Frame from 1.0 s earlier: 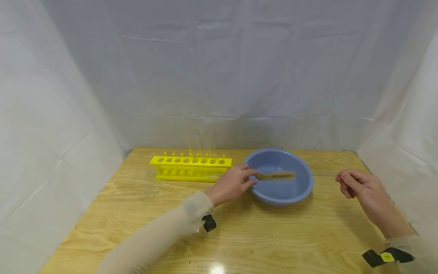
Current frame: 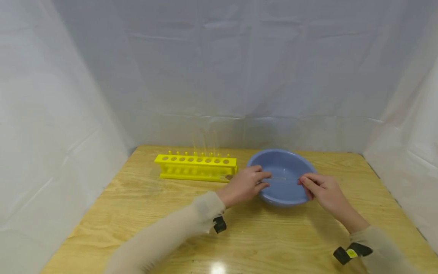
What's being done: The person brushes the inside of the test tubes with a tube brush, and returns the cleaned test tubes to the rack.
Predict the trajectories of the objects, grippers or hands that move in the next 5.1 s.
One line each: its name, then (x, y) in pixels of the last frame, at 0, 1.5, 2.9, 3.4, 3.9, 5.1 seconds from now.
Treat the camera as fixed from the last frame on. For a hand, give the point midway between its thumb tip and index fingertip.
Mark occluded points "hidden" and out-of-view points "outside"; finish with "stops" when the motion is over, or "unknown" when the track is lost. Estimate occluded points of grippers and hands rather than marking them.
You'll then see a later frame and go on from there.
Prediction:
right hand: (291, 180) (289, 183) (292, 182) (293, 188) stops

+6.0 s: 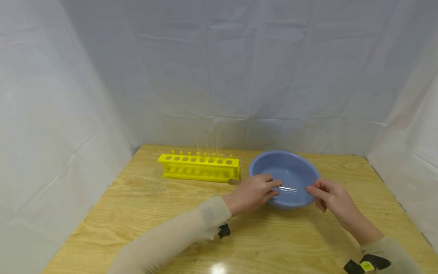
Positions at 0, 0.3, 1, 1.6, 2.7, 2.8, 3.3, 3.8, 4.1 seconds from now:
clear glass test tube: (262, 186) (261, 185) (263, 186) (261, 186) (265, 186) (264, 186) (247, 183) (243, 183) hidden
wire tube brush with brown bristles: (269, 186) (268, 186) (268, 186) (267, 186) (272, 187) (272, 187) (289, 186) (297, 185) hidden
left hand: (274, 188) (273, 187) (273, 187) (272, 187) (273, 189) (271, 188) (255, 184) (252, 183) unknown
right hand: (301, 190) (298, 187) (299, 189) (296, 192) (305, 193) (308, 193) (332, 190) (338, 189) unknown

